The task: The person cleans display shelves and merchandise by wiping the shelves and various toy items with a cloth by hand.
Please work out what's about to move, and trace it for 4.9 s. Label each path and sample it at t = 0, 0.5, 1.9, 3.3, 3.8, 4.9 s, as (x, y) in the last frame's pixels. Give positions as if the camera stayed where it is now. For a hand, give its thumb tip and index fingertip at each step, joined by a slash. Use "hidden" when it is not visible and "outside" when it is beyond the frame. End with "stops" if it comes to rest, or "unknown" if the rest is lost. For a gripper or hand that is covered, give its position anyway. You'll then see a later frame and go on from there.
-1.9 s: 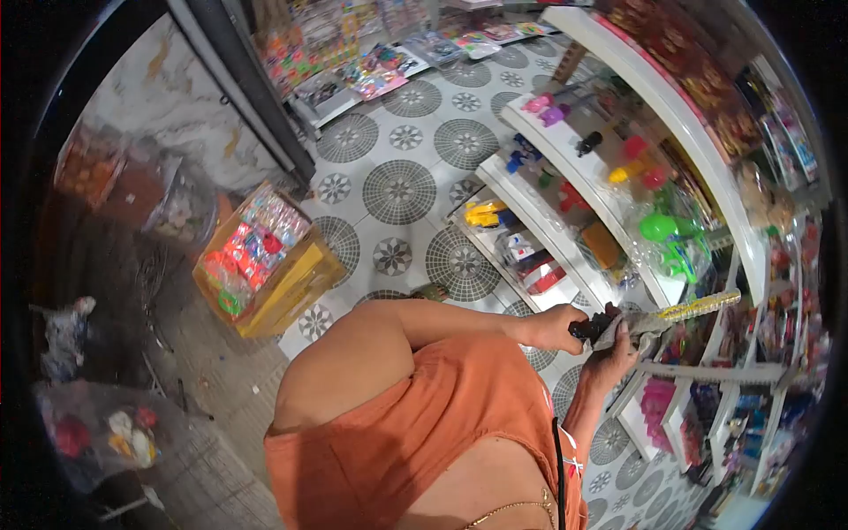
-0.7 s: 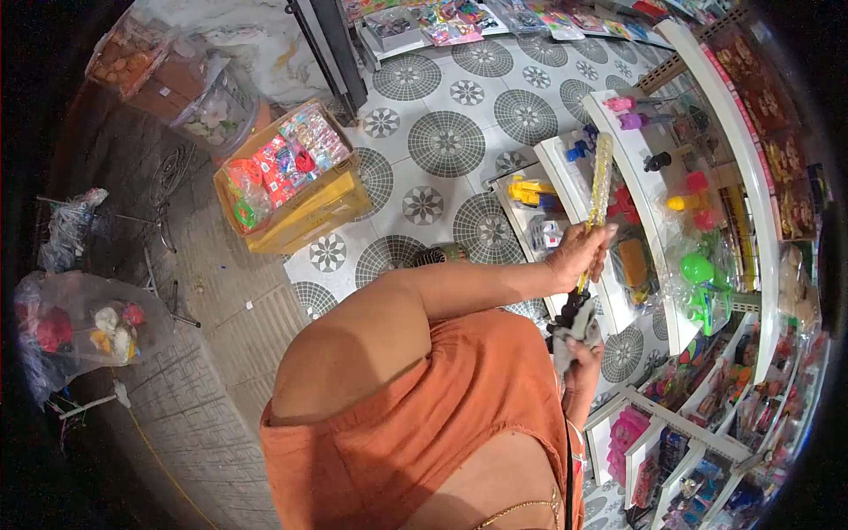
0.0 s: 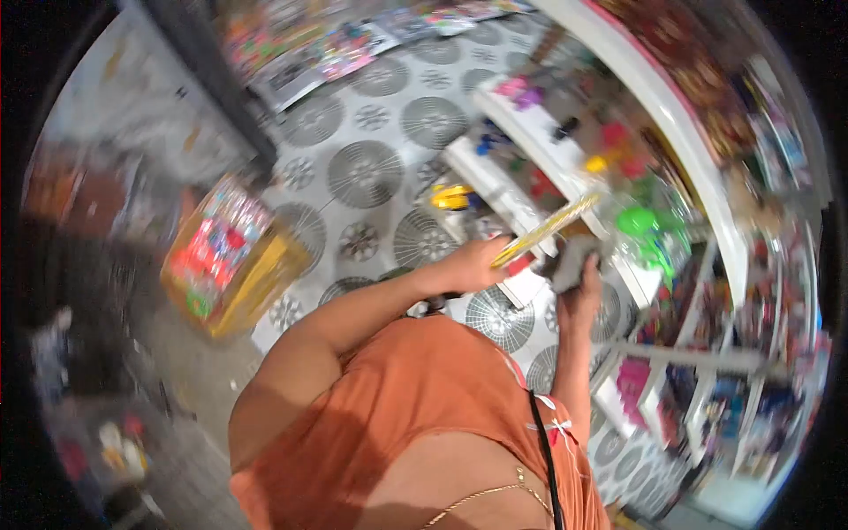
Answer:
gray cleaning cloth: (572, 262) (607, 288) (520, 375) (677, 362) (585, 307) (554, 277)
yellow bubble wand with black handle: (504, 258) (534, 242) (567, 134) (558, 118) stops
yellow bubble wand with black handle: (574, 122) (574, 122) (574, 122) (607, 362) (622, 293) (584, 198)
left hand: (504, 272)/(507, 247) (529, 262)/(540, 244) (584, 133)/(578, 131) (589, 343)/(582, 359) (568, 327)/(584, 305) (589, 198)/(588, 200)
right hand: (594, 257)/(580, 243) (619, 284)/(613, 274) (531, 373)/(529, 370) (689, 354)/(681, 339) (604, 298)/(613, 284) (544, 285)/(552, 266)

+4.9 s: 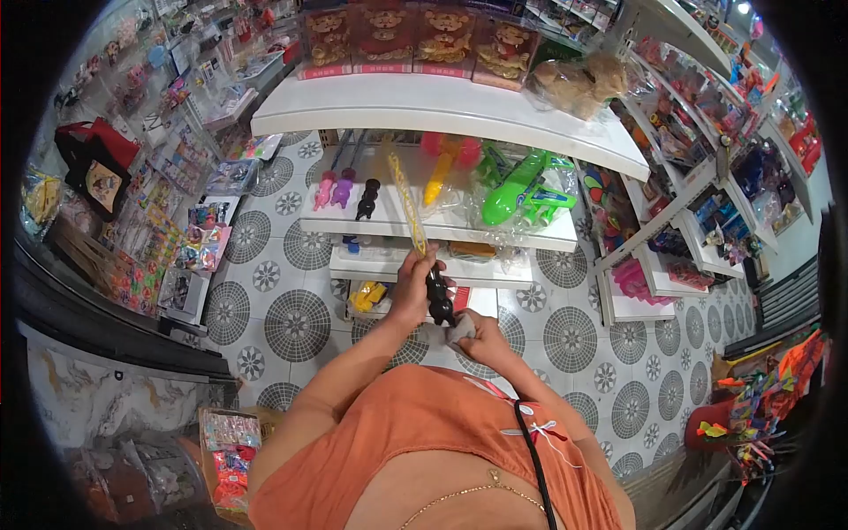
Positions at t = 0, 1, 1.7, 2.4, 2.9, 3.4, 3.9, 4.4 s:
gray cleaning cloth: (461, 329) (491, 361) (490, 347) (446, 284) (560, 234) (522, 294) (485, 323) (482, 311)
yellow bubble wand with black handle: (425, 256) (408, 180) stops
blue bubble wand with purple handle: (348, 172) hidden (354, 197) (447, 290) (492, 319) (505, 295) (461, 314) (418, 258)
left hand: (430, 251)/(435, 247) (367, 161)/(362, 157) (356, 197)/(351, 196) (442, 330)/(441, 304) (459, 338)/(490, 327) (494, 327)/(497, 309) (444, 262)/(461, 272) (427, 251)/(428, 247)
right hand: (457, 342)/(452, 322) (483, 370)/(484, 360) (488, 346)/(490, 335) (441, 300)/(445, 260) (570, 208)/(546, 208) (503, 299)/(499, 283) (467, 331)/(461, 311) (460, 325)/(459, 303)

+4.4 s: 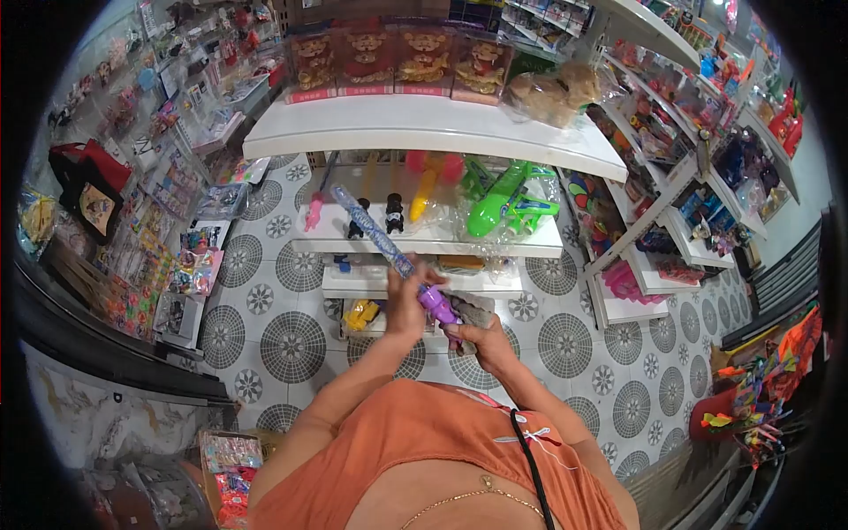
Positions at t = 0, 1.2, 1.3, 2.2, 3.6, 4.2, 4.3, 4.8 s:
gray cleaning cloth: (472, 318) (489, 378) (488, 380) (418, 305) (480, 346) (432, 360) (436, 359) (434, 334)
blue bubble wand with purple handle: (407, 270) (358, 206) stops
blue bubble wand with pink handle: (318, 195) (318, 195) (318, 195) (315, 261) (455, 352) (379, 334) (376, 323) (379, 286)
left hand: (415, 263)/(416, 259) (364, 199)/(355, 197) (353, 191)/(344, 187) (313, 267)/(323, 259) (446, 381)/(441, 351) (358, 268)/(365, 290) (348, 255)/(355, 277) (391, 287)/(396, 285)
right hand: (451, 332)/(449, 312) (476, 386)/(480, 374) (476, 389)/(480, 376) (413, 308)/(420, 289) (448, 350)/(460, 332) (423, 376)/(436, 346) (423, 374)/(438, 343) (408, 345)/(417, 316)

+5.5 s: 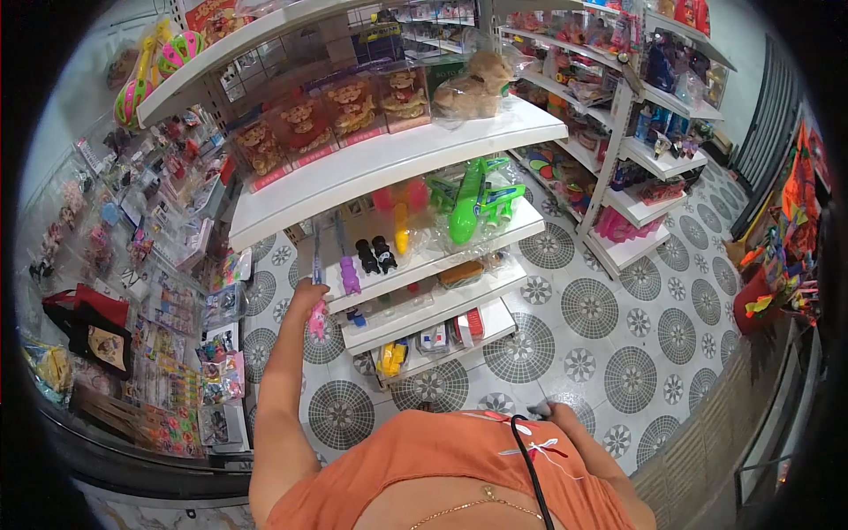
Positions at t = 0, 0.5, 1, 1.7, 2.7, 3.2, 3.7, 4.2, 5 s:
gray cleaning cloth: (543, 409) hidden hidden hidden hidden (549, 381) (468, 131) (424, 142) (361, 145)
blue bubble wand with pink handle: (317, 281) (336, 265) stops
left hand: (327, 288)/(322, 285) (342, 272)/(329, 259) (207, 442)/(220, 450) (263, 525)/outside outside outside (285, 295)/(286, 230) (275, 217)/(268, 193) (224, 196)/(228, 177)
right hand: (539, 421)/(543, 408) (547, 444)/(557, 437) (544, 431)/(554, 424) (554, 445)/(565, 440) (553, 440)/(565, 430) (540, 387)/(549, 381) (459, 151)/(475, 141) (409, 150)/(430, 143) (351, 163)/(372, 149)

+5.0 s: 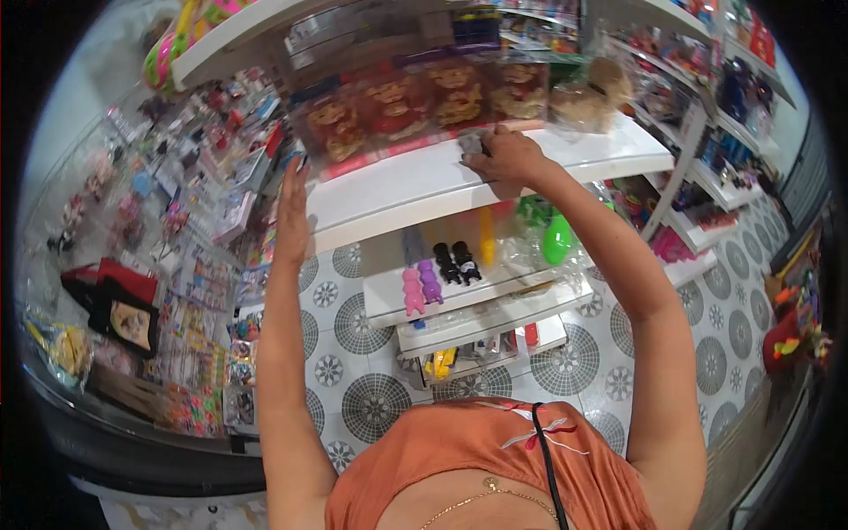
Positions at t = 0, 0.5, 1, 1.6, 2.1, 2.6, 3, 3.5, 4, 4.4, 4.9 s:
gray cleaning cloth: (473, 143) (293, 209) (499, 169) (635, 138) (618, 115) (643, 144) (499, 180) (532, 184) (651, 163) (666, 165) (619, 228)
left hand: (296, 189)/(298, 161) (272, 200)/(262, 173) (357, 203)/(332, 173) (361, 201)/(341, 184) (358, 198)/(342, 183) (357, 196)/(340, 182) (358, 196)/(341, 182) (357, 197)/(340, 183) (355, 197)/(339, 184) stops
right hand: (462, 164)/(483, 150) (307, 235)/(304, 215) (533, 199)/(516, 177) (642, 153)/(642, 143) (617, 123)/(615, 120) (644, 162)/(648, 148) (525, 217)/(517, 188) (550, 213)/(536, 202) (654, 181)/(653, 181) (667, 182)/(666, 179) (619, 221)/(618, 222)

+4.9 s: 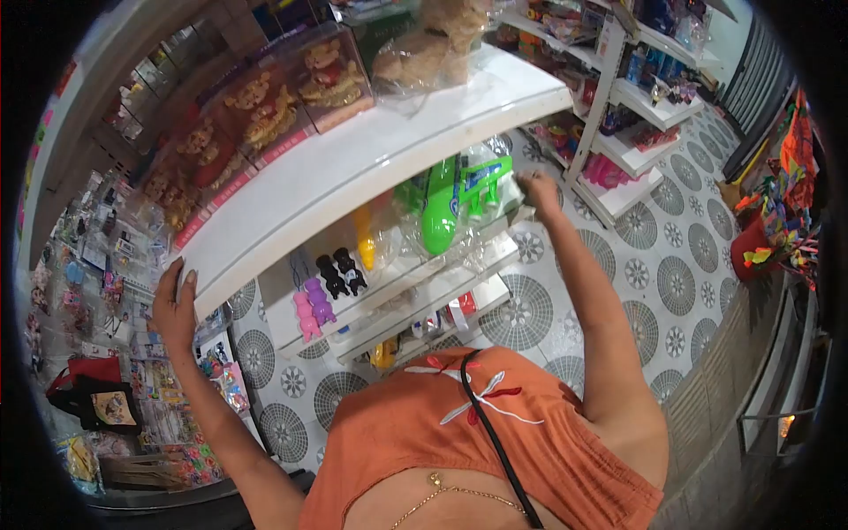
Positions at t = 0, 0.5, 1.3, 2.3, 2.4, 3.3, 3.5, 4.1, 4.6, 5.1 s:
right hand: (518, 178)/(519, 179) (517, 187)/(520, 179) (491, 175)/(497, 160) (517, 182)/(522, 187) (517, 181)/(525, 187) (518, 178)/(522, 188) (522, 181)/(523, 191) (525, 182)/(531, 188) stops

